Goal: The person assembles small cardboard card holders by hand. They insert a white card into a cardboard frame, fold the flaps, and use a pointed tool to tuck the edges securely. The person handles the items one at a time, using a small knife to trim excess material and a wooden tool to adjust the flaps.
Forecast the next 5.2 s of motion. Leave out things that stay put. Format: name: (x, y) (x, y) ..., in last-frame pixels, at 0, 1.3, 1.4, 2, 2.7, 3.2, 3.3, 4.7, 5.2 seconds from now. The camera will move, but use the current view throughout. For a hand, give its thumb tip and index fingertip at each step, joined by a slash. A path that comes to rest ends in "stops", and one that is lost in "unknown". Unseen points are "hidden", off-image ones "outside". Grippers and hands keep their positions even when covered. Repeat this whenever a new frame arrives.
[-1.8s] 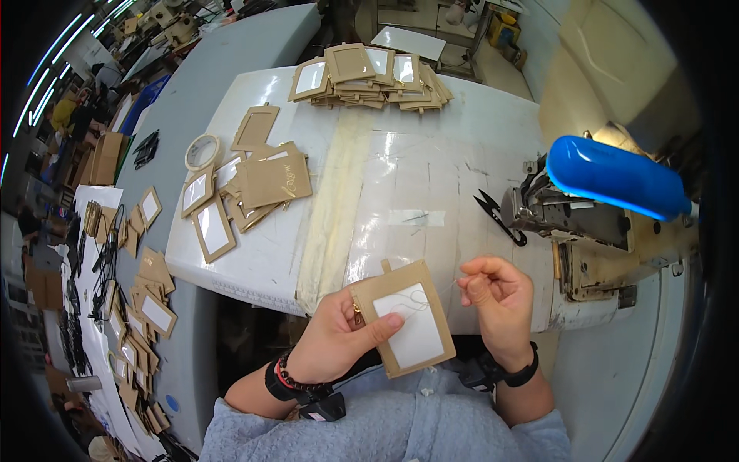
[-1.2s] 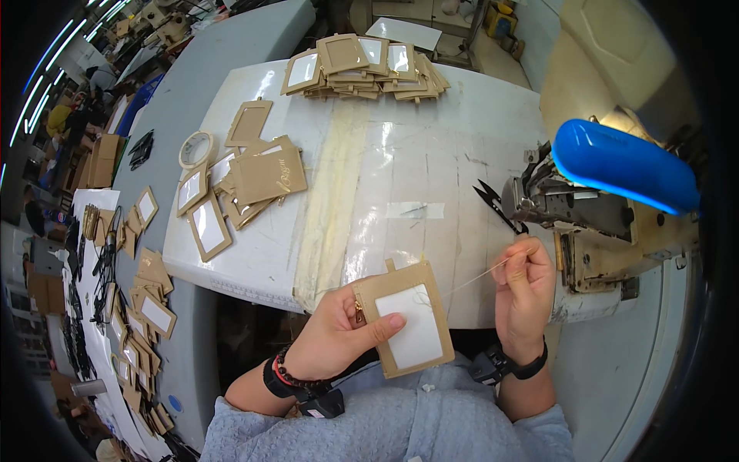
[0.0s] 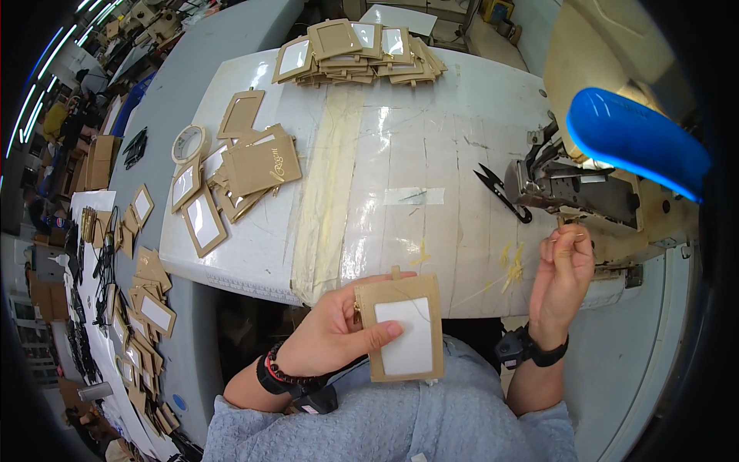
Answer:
tan card holder with clear window: (402, 329) (367, 262) stops
sewing needle with thread: (561, 229) (495, 259) (492, 259) (440, 266) (444, 272) (445, 272) (444, 273) (441, 278) (441, 278)
left hand: (401, 328)/(404, 280) (443, 270)/(446, 270) (442, 268)/(445, 269) (431, 256)/(433, 258) (436, 268)/(438, 267) (433, 270)/(436, 269) stops
right hand: (564, 231)/(560, 232) (497, 261)/(499, 253) (494, 263)/(496, 255) (447, 276)/(453, 268) (449, 279)/(455, 269) (450, 281)/(457, 271) (450, 281)/(456, 271) (449, 286)/(454, 278) (448, 288)/(454, 279)

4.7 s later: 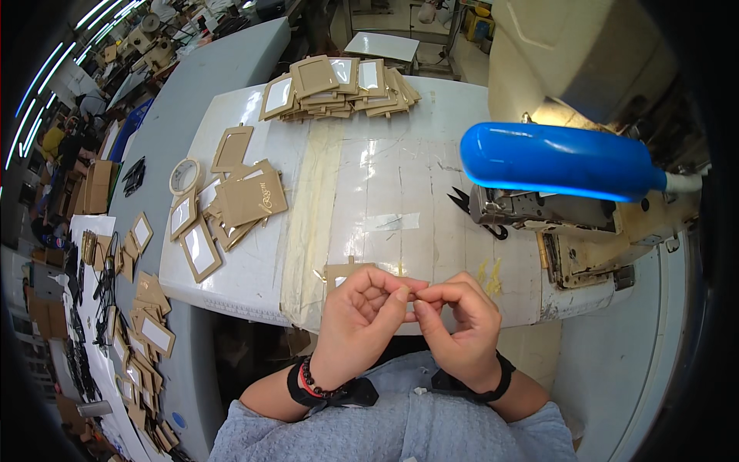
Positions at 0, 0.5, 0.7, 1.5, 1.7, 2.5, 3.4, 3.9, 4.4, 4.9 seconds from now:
tan card holder with clear window: (344, 281) (344, 281) (344, 281) (350, 300) (351, 300) (372, 310) (359, 304) (366, 303) stops
sewing needle with thread: (412, 296) (412, 296) (412, 298) (415, 284) (396, 290) (405, 312) (399, 306) (402, 305) (410, 312) (412, 313)
left hand: (402, 290)/(404, 290) (404, 292)/(409, 290) (405, 294)/(410, 291) (353, 291)/(337, 271) (349, 297)/(317, 276) (397, 315)/(377, 271) (394, 314)/(355, 269) (394, 320)/(356, 286) (390, 315)/(363, 280) (394, 316)/(363, 279)
right hand: (421, 303)/(424, 295) (420, 304)/(424, 296) (420, 307)/(421, 299) (425, 279)/(429, 278) (401, 295)/(405, 295) (408, 312)/(415, 304) (411, 310)/(417, 306) stops

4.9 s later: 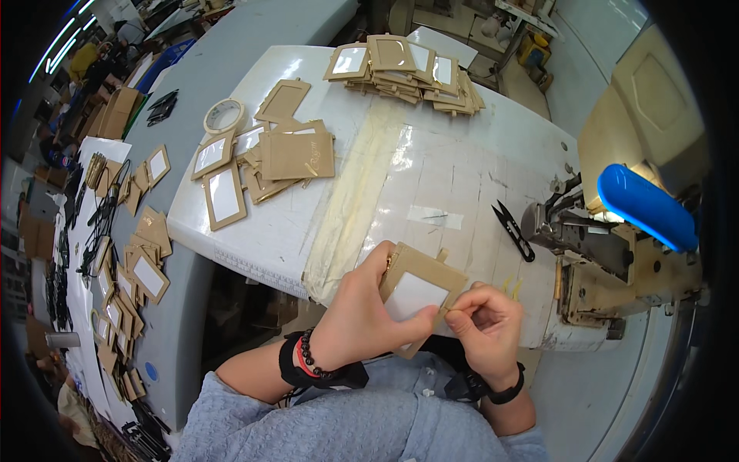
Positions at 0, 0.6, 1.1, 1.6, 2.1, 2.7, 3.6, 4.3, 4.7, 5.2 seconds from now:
sewing needle with thread: (446, 311) (437, 306) (438, 304) (438, 301) (430, 305) (429, 286) (439, 290) hidden hidden hidden
left hand: (432, 310)/(408, 266) (427, 311)/(401, 269) (424, 310)/(400, 265) (420, 305)/(397, 264) (423, 305)/(401, 264) (419, 294)/(405, 257) (424, 307)/(401, 269) (427, 313)/(405, 265) (424, 318)/(407, 263) (426, 322)/(409, 273)
right hand: (448, 313)/(452, 308) (441, 312)/(446, 305) (445, 310)/(448, 310) (448, 302)/(454, 296) (438, 307)/(442, 304) (436, 290)/(444, 287) (450, 297)/(456, 283) (441, 303)/(442, 288) (440, 311)/(437, 296) (441, 321)/(442, 311)

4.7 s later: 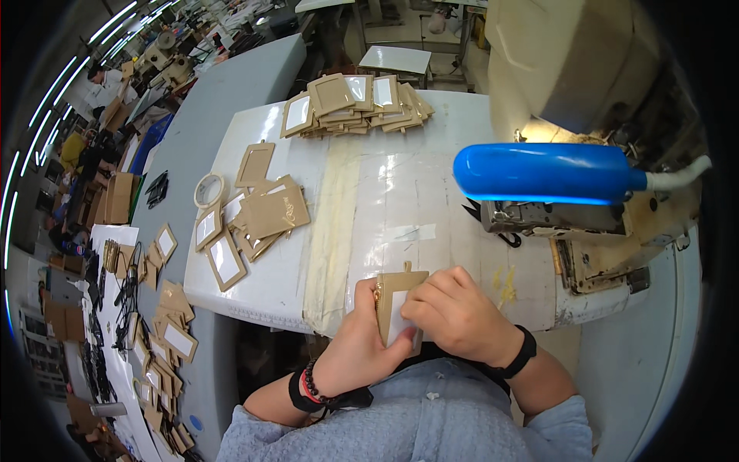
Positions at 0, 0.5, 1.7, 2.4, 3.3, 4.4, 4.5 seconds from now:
tan card holder with clear window: (398, 310) (397, 313) (405, 300) (418, 296) (440, 289) (441, 280) (441, 281)
sewing needle with thread: hidden hidden hidden (442, 277) (434, 299) (425, 290) (424, 290)
left hand: (411, 329)/(384, 284) (414, 333)/(384, 292) (429, 314)/(393, 292) (414, 303)/(402, 286) (421, 298)/(413, 282) (399, 284)/(404, 275) (398, 283)/(403, 271)
right hand: (422, 320)/(413, 307) (419, 330)/(415, 321) (385, 384)/(390, 384) (451, 279)/(449, 273) (459, 299)/(463, 290) (436, 301)/(438, 298) (435, 302)/(437, 299)

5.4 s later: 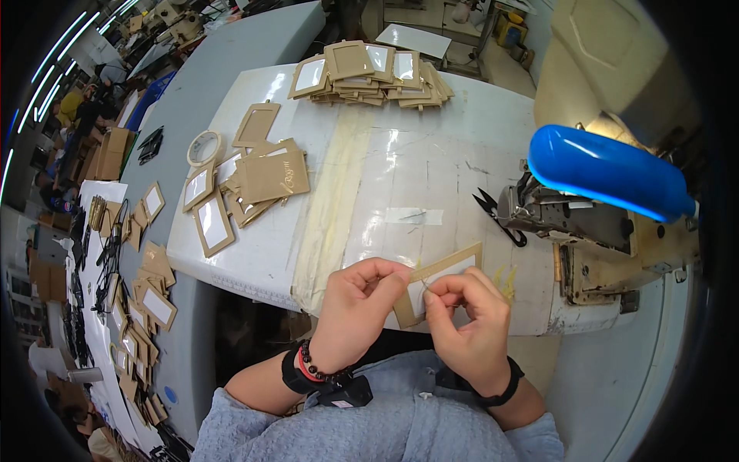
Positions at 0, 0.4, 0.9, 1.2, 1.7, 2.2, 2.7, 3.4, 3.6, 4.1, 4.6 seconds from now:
tan card holder with clear window: (436, 283) (435, 283) (435, 276) (439, 273) (439, 271) (433, 274) (433, 276) (436, 270) stops
left hand: (402, 274)/(409, 275) (402, 277)/(408, 278) (400, 275)/(410, 275) (408, 276)/(415, 270) (409, 289)/(401, 272) (403, 290)/(395, 278) (400, 293)/(394, 284) (408, 294)/(399, 283) (411, 290)/(406, 277) (401, 286)/(406, 278) (401, 286)/(405, 281)

